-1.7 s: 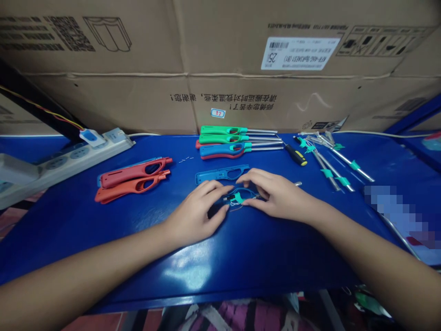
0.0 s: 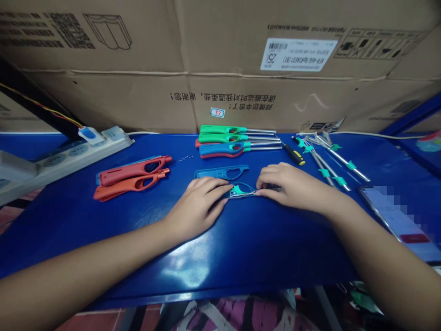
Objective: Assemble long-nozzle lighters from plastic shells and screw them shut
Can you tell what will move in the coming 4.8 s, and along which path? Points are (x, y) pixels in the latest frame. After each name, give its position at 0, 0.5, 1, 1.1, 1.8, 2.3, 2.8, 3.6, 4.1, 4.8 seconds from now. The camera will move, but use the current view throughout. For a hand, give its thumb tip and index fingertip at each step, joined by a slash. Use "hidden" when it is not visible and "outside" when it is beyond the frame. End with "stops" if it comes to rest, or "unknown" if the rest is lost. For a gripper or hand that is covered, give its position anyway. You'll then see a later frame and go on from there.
left hand: (226, 200)/(236, 188) (227, 201)/(236, 193) (225, 202)/(239, 197) (225, 202)/(239, 198) (225, 204)/(237, 200) (225, 204)/(239, 199) (226, 205)/(241, 200) (225, 206)/(237, 200) (224, 205)/(238, 198) (229, 204)/(237, 184)
right hand: (256, 194)/(259, 192) (244, 196)/(245, 197) (251, 194)/(248, 195) (251, 194)/(247, 196) (246, 195)/(244, 198) (244, 195)/(242, 196) (256, 176)/(252, 177) (316, 149)/(311, 142) unknown

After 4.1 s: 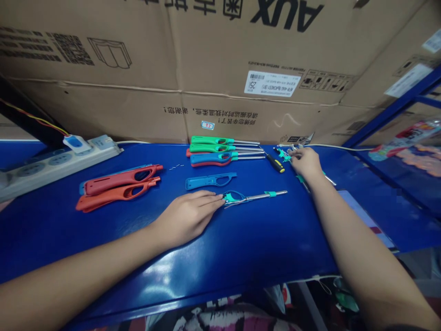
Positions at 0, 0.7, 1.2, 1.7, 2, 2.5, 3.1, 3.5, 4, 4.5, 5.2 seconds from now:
blue lighter body with metal nozzle: (234, 199) (225, 203) stops
small gas canister: hidden (224, 199) (218, 200) (216, 191) (216, 193) (212, 193) (213, 196) stops
left hand: (214, 210)/(227, 203) (219, 208)/(226, 190) (218, 205)/(224, 200) (211, 194)/(220, 189) (213, 196)/(222, 189) (214, 196)/(219, 190) (217, 200)/(222, 194) stops

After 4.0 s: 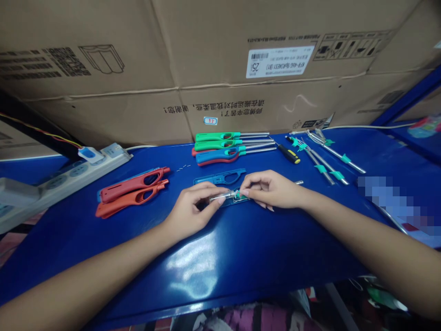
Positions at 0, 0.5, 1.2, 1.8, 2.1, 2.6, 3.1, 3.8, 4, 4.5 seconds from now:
left hand: (225, 199)/(231, 192) (225, 200)/(231, 193) (226, 201)/(233, 194) (227, 202)/(234, 193) (226, 200)/(230, 190) (227, 199)/(230, 193) (219, 201)/(223, 193) (218, 206)/(222, 199) stops
right hand: (240, 194)/(242, 197) (240, 195)/(242, 197) (240, 195)/(243, 198) (237, 195)/(242, 199) (238, 189)/(240, 191) (235, 192)/(241, 192) (238, 185)/(238, 185) (243, 189)/(237, 188) (242, 198)/(231, 194) (244, 200)/(238, 194)

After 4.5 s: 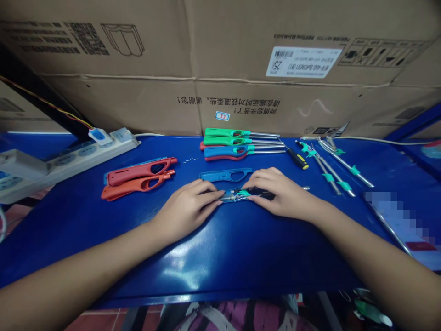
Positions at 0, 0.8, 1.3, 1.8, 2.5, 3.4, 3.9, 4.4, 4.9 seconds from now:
blue plastic shell half: (226, 176) (226, 176) (226, 176) (226, 176) (226, 176) (232, 182) (233, 191) (232, 196) (232, 195)
left hand: (221, 203)/(228, 194) (221, 212)/(242, 201) (217, 212)/(245, 202) (217, 213)/(244, 201) (216, 212)/(243, 200) (216, 195)/(226, 180) (219, 205)/(226, 189) (219, 208)/(225, 194) (221, 208)/(226, 194)
right hand: (249, 199)/(243, 192) (249, 200)/(245, 202) (249, 199)/(249, 202) (253, 198)/(249, 201) (255, 191)/(247, 191) (253, 181)/(253, 179) (252, 186)/(241, 176) (247, 200)/(240, 188) (247, 203)/(239, 190)

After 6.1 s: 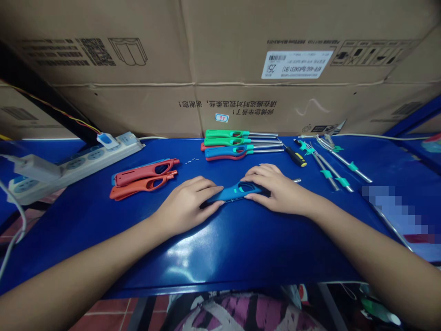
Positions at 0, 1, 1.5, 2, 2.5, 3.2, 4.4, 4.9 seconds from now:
blue lighter body with metal nozzle: (238, 194) (238, 194) (236, 198) (237, 205) (238, 195) (232, 180) (231, 194) (237, 192)
blue plastic shell half: (233, 192) (233, 192) (231, 196) (232, 203) (232, 194) (224, 180) (224, 195) (231, 193)
left hand: (222, 203)/(226, 190) (222, 202)/(226, 194) (229, 206)/(230, 201) (231, 214)/(223, 204) (225, 206)/(218, 203) (214, 192)/(216, 185) (225, 204)/(216, 212) (223, 200)/(229, 183)
right hand: (246, 197)/(240, 186) (248, 196)/(247, 192) (243, 202)/(242, 198) (244, 203)/(242, 204) (249, 198)/(243, 191) (265, 173)/(262, 169) (252, 193)/(248, 192) (253, 194)/(259, 191)

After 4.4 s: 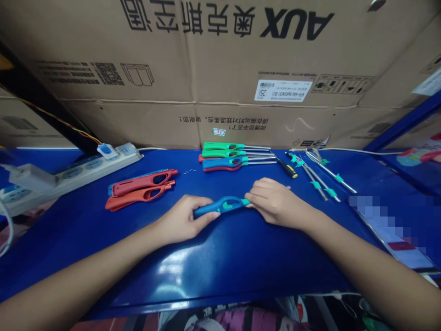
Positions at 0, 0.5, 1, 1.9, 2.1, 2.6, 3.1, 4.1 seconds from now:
blue lighter body with metal nozzle: (227, 204) (234, 202) (232, 201) (226, 208) (229, 209) (253, 217) (254, 216) (250, 216)
blue plastic shell half: (220, 205) (228, 203) (226, 201) (223, 210) (225, 209) (246, 217) (248, 217) (243, 217)
black and yellow screwdriver: (286, 167) (286, 167) (285, 165) (221, 178) (225, 174) (248, 172) (264, 174) (255, 180)
tiny silver screw: hidden hidden hidden (190, 171) (195, 167) (212, 199) (228, 210) (226, 215)
left hand: (221, 214)/(213, 222) (219, 210)/(226, 193) (210, 209)/(220, 192) (220, 217)/(229, 203) (221, 218)/(230, 204) (229, 232)/(245, 217) (233, 229)/(245, 215) (227, 222)/(232, 221)
right hand: (248, 203)/(244, 202) (248, 204)/(254, 201) (282, 169)/(290, 163) (222, 180)/(220, 177) (225, 175)/(224, 174) (262, 156)/(256, 159) (287, 145)/(266, 159) (265, 158)/(261, 168)

